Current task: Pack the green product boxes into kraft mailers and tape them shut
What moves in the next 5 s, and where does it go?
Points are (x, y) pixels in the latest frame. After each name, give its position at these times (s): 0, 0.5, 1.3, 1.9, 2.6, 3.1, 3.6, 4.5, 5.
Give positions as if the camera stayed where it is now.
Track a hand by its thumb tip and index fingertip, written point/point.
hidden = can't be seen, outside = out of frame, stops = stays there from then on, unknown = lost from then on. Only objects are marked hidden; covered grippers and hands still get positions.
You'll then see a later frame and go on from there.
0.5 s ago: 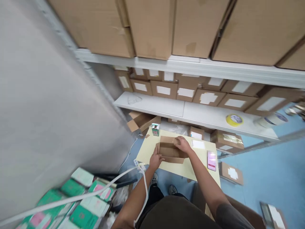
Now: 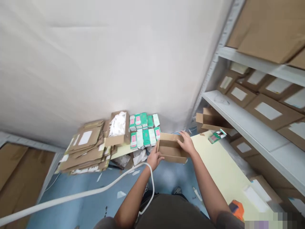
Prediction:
kraft mailer box: (172, 149) (118, 155) (117, 153) (154, 147) (223, 167) (223, 161) stops
green product box: (217, 136) (217, 136) (217, 136) (217, 136) (217, 136) (217, 136) (215, 133) (215, 133) (211, 129)
bunch of white paper strips: hidden hidden (114, 126) (153, 149) (223, 171) (223, 162) (223, 155) stops
left hand: (163, 158)/(162, 157) (107, 167)/(107, 168) (107, 163)/(106, 163) (144, 155)/(143, 155) (208, 163)/(208, 163) (210, 154)/(214, 154) (217, 127)/(220, 126) (214, 131)/(216, 131) (213, 125)/(213, 123)
right hand: (178, 139)/(178, 133) (119, 137)/(120, 131) (117, 129)/(116, 125) (153, 153)/(154, 142) (229, 180)/(238, 173) (221, 149)/(228, 144) (219, 134)/(221, 131) (215, 136)/(219, 132) (210, 134)/(213, 130)

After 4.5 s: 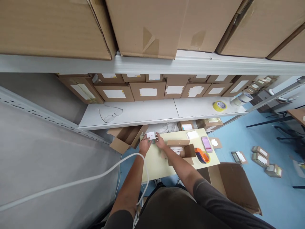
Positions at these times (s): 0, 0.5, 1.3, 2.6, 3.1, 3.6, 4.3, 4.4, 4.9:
kraft mailer box: (180, 152) (180, 152) (179, 150) (170, 218) outside outside outside outside outside
green product box: (151, 137) (145, 139) (178, 150) (168, 220) outside outside outside outside outside
left hand: (151, 141)/(151, 138) (144, 139)/(140, 136) (172, 152)/(172, 148) outside outside outside outside outside outside
right hand: (155, 141)/(152, 134) (151, 145)/(148, 139) (191, 150)/(189, 144) (174, 214)/(165, 214) outside outside outside outside outside

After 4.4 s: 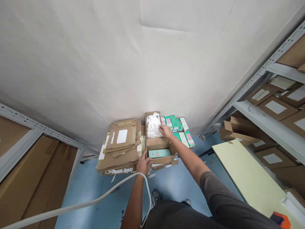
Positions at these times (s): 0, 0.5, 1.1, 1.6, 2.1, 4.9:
kraft mailer box: (160, 153) (187, 152) (247, 162) (259, 169) (258, 171) (253, 168)
green product box: (159, 153) (188, 153) (251, 165) (260, 168) (261, 170) hidden
orange and blue tape dispenser: (281, 221) (281, 221) (281, 221) (281, 221) (277, 214) (258, 174)
small bunch of white paper strips: (158, 128) (190, 154) (254, 167) (261, 170) (260, 171) hidden
left hand: (151, 162)/(152, 161) (181, 160)/(181, 160) (235, 161)/(234, 162) (247, 161)/(249, 163) (246, 163)/(250, 160) (257, 159)/(253, 155)
right hand: (160, 129)/(159, 129) (198, 153)/(192, 144) (267, 177)/(271, 168) (283, 189)/(290, 185) (278, 188)/(286, 195) (275, 172)/(272, 175)

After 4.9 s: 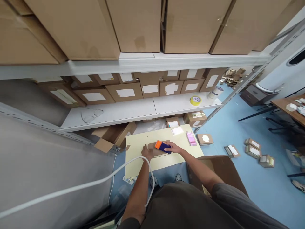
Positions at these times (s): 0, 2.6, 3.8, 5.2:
orange and blue tape dispenser: (163, 147) (165, 145) (159, 144) (170, 149)
right hand: (163, 150)/(165, 148) (164, 146)/(169, 144) (156, 146)/(162, 141) (168, 150)/(172, 146)

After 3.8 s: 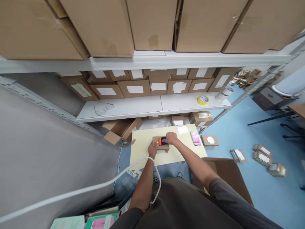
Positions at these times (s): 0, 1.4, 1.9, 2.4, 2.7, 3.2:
orange and blue tape dispenser: (163, 141) (173, 146) (192, 146) (159, 145) (161, 145) (181, 147)
right hand: (161, 142)/(166, 138) (172, 147)/(176, 144) (191, 145)/(196, 145) (158, 147)/(162, 142) (161, 147)/(166, 142) (172, 148)/(174, 146)

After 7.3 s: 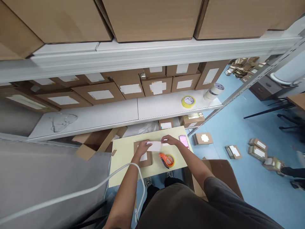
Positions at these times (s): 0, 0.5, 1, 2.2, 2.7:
white shipping label: (154, 146) (152, 146) (151, 145) (141, 148) (138, 157)
left hand: (152, 143)/(150, 146) (150, 144)/(148, 148) (150, 144)/(147, 147) (140, 153)/(142, 150) (145, 155)/(142, 149)
right hand: (160, 143)/(162, 143) (161, 142)/(162, 141) (165, 145)/(164, 145) (147, 161)/(148, 162) (148, 161)/(149, 161)

